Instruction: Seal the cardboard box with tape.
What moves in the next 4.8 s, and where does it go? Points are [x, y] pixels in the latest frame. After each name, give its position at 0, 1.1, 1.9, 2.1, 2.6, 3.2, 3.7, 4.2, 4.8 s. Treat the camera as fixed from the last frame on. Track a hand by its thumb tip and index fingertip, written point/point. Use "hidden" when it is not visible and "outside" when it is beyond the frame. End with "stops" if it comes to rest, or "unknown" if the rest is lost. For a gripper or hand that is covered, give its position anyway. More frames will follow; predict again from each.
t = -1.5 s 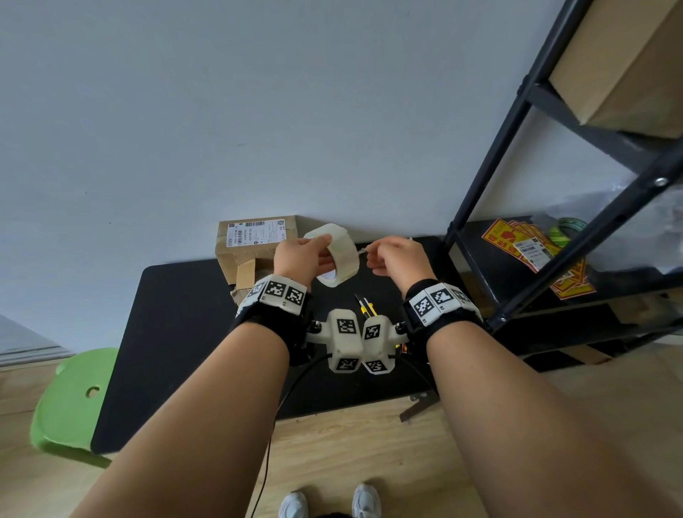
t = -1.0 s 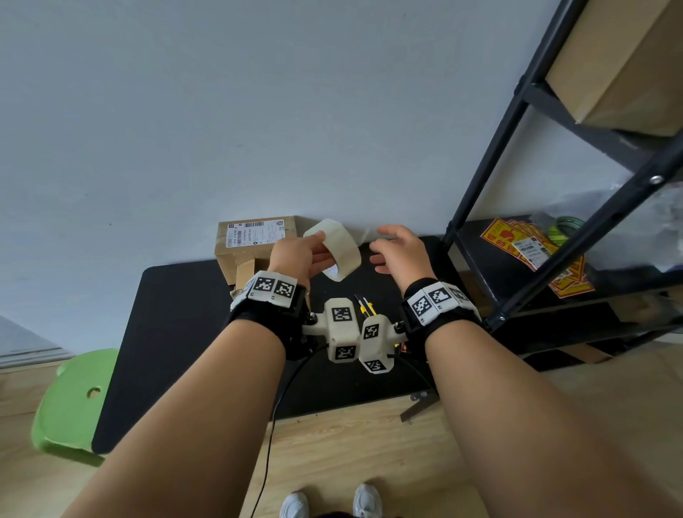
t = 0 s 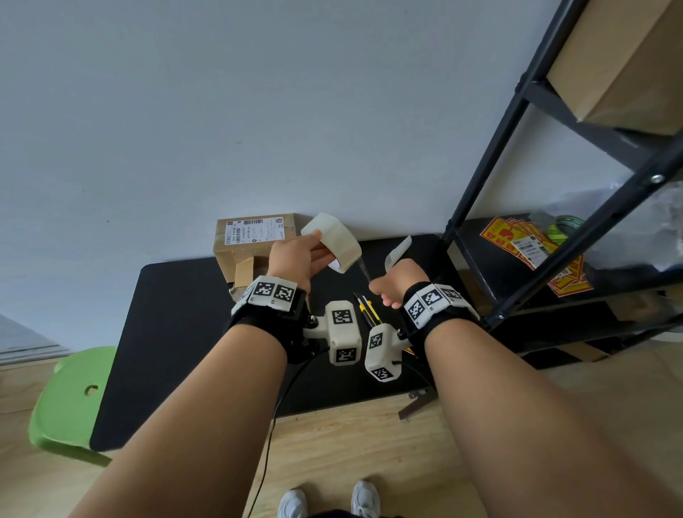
roll of clear tape: [334, 242] [332, 255] [348, 269] [351, 271] [359, 286] [355, 281] [351, 288] [352, 293] [341, 308]
left hand: [318, 235]/[318, 240] [293, 243]/[293, 239] [328, 239]/[333, 245] [325, 239]/[332, 255] [320, 242]/[328, 246] [299, 232]/[310, 235] [283, 237]/[294, 244] [286, 251]/[282, 246] [262, 270]/[258, 268]
right hand: [374, 289]/[381, 291] [361, 271]/[346, 259] [350, 260]/[345, 259] [353, 252]/[352, 258] [352, 249]/[370, 273] [350, 248]/[367, 268] [337, 247]/[366, 271] [337, 263]/[357, 277] [322, 274]/[339, 288]

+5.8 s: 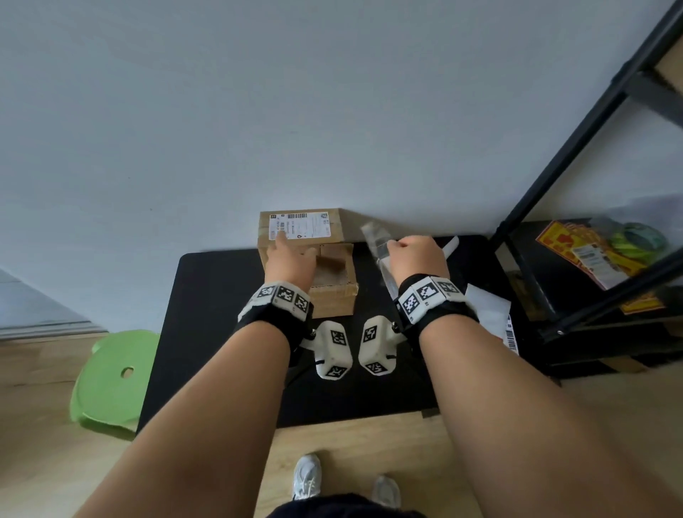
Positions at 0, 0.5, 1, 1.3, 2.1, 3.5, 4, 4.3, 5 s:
roll of clear tape: [390, 276] [385, 289] [385, 288] [382, 286] [388, 290] [359, 292] [344, 288] [346, 293] [339, 295]
small plain cardboard box: [326, 280] [319, 278] [319, 279] [323, 279] [332, 292] [328, 310] stops
left hand: [307, 254]/[282, 229] [334, 309]/[348, 257] [323, 281]/[336, 269] [319, 277]/[318, 236] [336, 309]/[337, 266] [305, 270]/[309, 274] [285, 285]/[288, 286] [276, 283]/[279, 282] [286, 292]/[289, 296]
right hand: [396, 240]/[394, 263] [392, 255]/[390, 275] [392, 255]/[393, 274] [389, 253]/[391, 272] [389, 253]/[392, 271] [332, 267]/[348, 272] [324, 262]/[349, 270] [331, 270]/[344, 273] [332, 270]/[338, 271]

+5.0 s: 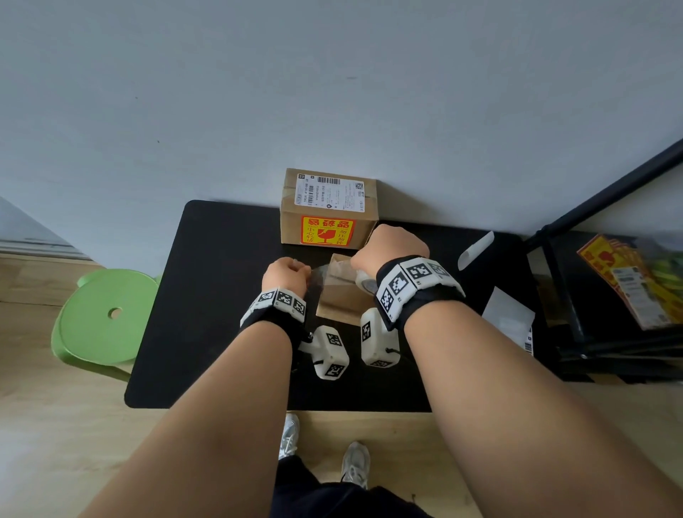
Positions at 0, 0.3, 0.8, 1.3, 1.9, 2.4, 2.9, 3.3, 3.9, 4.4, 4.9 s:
roll of clear tape: [366, 282] [369, 282] [369, 283] [400, 288] [419, 293] [432, 304] [455, 321] [461, 323] [451, 326] [432, 310] [418, 300]
small plain cardboard box: [345, 292] [349, 291] [343, 293] [360, 297] [368, 299] [382, 307] [383, 304] [388, 304] [389, 303] [369, 298] [345, 299]
left hand: [305, 267]/[308, 271] [323, 275]/[310, 269] [336, 259]/[336, 257] [345, 263]/[343, 253] [343, 268]/[345, 242] [385, 310]/[361, 260] [384, 311]/[365, 261] [384, 310]/[364, 261] [382, 294]/[365, 262] [389, 279]/[379, 253] [379, 279]/[344, 272]
right hand: [366, 255]/[373, 258] [365, 255]/[375, 258] [366, 257]/[375, 259] [375, 260]/[397, 268] [389, 263]/[423, 267] [402, 275]/[422, 284] [423, 294]/[453, 297] [448, 300]/[460, 302] [433, 301]/[455, 307] [410, 291]/[433, 302] [404, 286]/[406, 290]

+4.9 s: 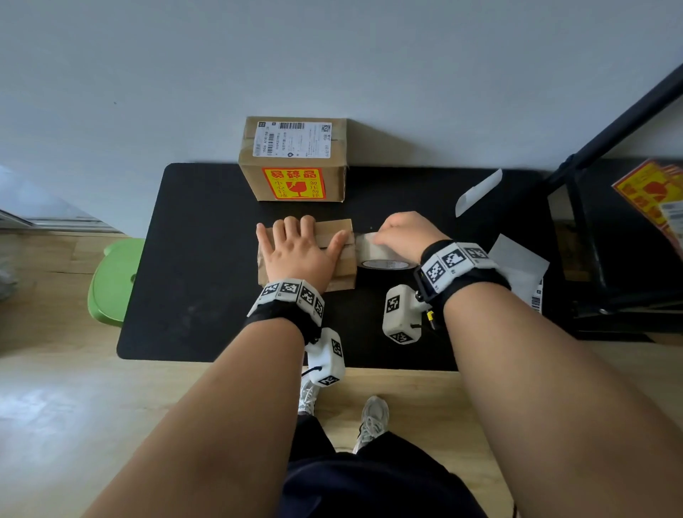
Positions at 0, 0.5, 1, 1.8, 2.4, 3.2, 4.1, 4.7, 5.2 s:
roll of clear tape: [382, 252] [370, 255] [381, 250] [381, 250] [381, 250] [381, 250] [381, 250] [372, 252] [388, 239]
small plain cardboard box: [308, 254] [304, 254] [305, 260] [310, 264] [311, 283] [305, 285] [307, 274] [307, 269] [307, 266]
yellow and black utility knife: [430, 317] hidden hidden [426, 268] [378, 253] [368, 268] [412, 270] [411, 284] [410, 298]
left hand: [342, 231]/[310, 226] [336, 231]/[304, 230] [354, 235]/[332, 220] [350, 240]/[333, 225] [330, 246]/[319, 216] [331, 252]/[319, 218] [329, 249]/[320, 216] [327, 249]/[322, 216] [348, 230]/[324, 215]
right hand: [372, 237]/[377, 242] [353, 233]/[363, 235] [422, 229]/[418, 227] [429, 284]/[444, 272] [377, 256]/[382, 229] [385, 283]/[385, 236] [409, 291]/[424, 269] [384, 241]/[379, 221] [394, 240]/[400, 241]

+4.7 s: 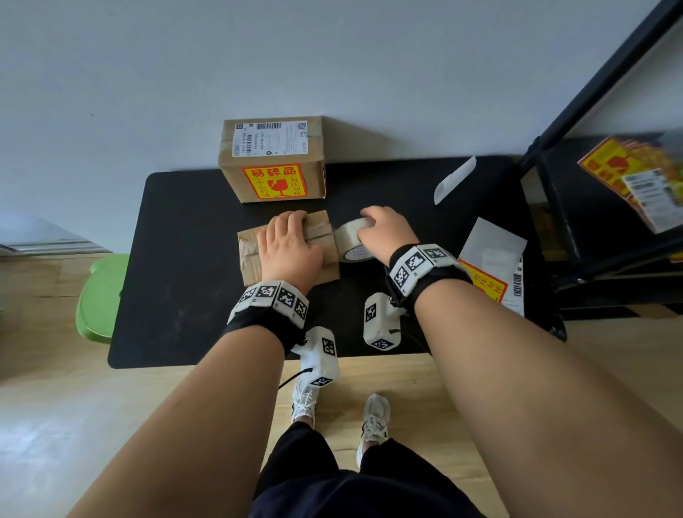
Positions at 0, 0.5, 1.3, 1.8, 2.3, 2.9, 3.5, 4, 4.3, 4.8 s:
roll of clear tape: [355, 240] [369, 225] [374, 224] [375, 219] [371, 225] [375, 232] [393, 268] [388, 290] [361, 284] [353, 296]
left hand: [311, 240]/[304, 209] [330, 220]/[307, 209] [323, 218]/[316, 217] [335, 201]/[339, 191] [349, 199]/[352, 199] [342, 203]/[345, 203] [351, 229]/[352, 223] [329, 221]/[337, 222] [307, 209]/[312, 210] [317, 200]/[321, 201]
right hand: [366, 228]/[360, 211] [375, 226]/[381, 227] [381, 224]/[382, 225] [388, 215]/[383, 218] [380, 213]/[378, 218] [375, 218]/[379, 219] [386, 231]/[407, 255] [371, 249]/[395, 272] [358, 249]/[370, 272] [349, 257]/[380, 260]

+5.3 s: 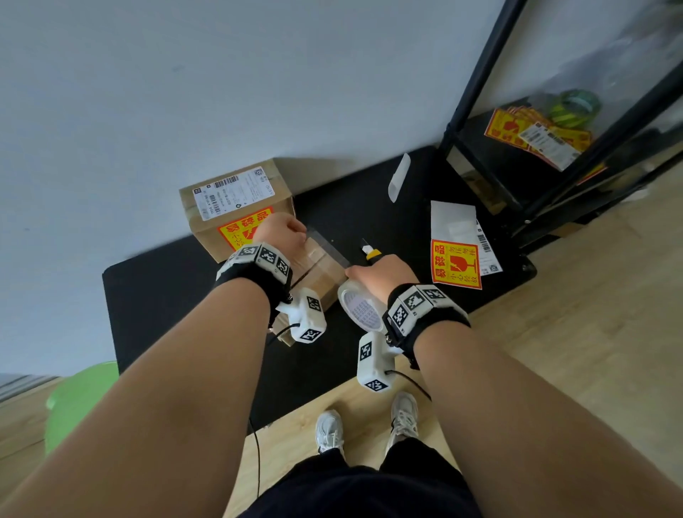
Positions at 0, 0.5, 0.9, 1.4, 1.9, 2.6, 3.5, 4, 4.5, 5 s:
roll of clear tape: [362, 305] [363, 305] [364, 298] [371, 280] [349, 257] [363, 253] stops
small plain cardboard box: [314, 279] [315, 278] [320, 283] [324, 287] [324, 289] [338, 279] [340, 281] [347, 299] stops
yellow and black utility knife: [372, 255] [372, 255] [372, 255] [372, 255] [372, 255] [372, 255] [387, 245] [366, 251] [358, 265] [365, 278]
left hand: [301, 235]/[306, 234] [296, 241]/[283, 232] [304, 247]/[302, 261] [306, 256]/[295, 260] [296, 261]/[285, 270] [330, 251]/[270, 244] [330, 247]/[271, 245] [318, 266]/[316, 266] stops
right hand: [351, 270]/[363, 267] [349, 272]/[370, 285] [350, 267]/[370, 268] [360, 265]/[368, 274] [334, 249]/[347, 254] [396, 245]/[391, 236] [403, 253]/[404, 248] [380, 253]/[362, 235] [374, 264]/[354, 238] [374, 267]/[354, 240]

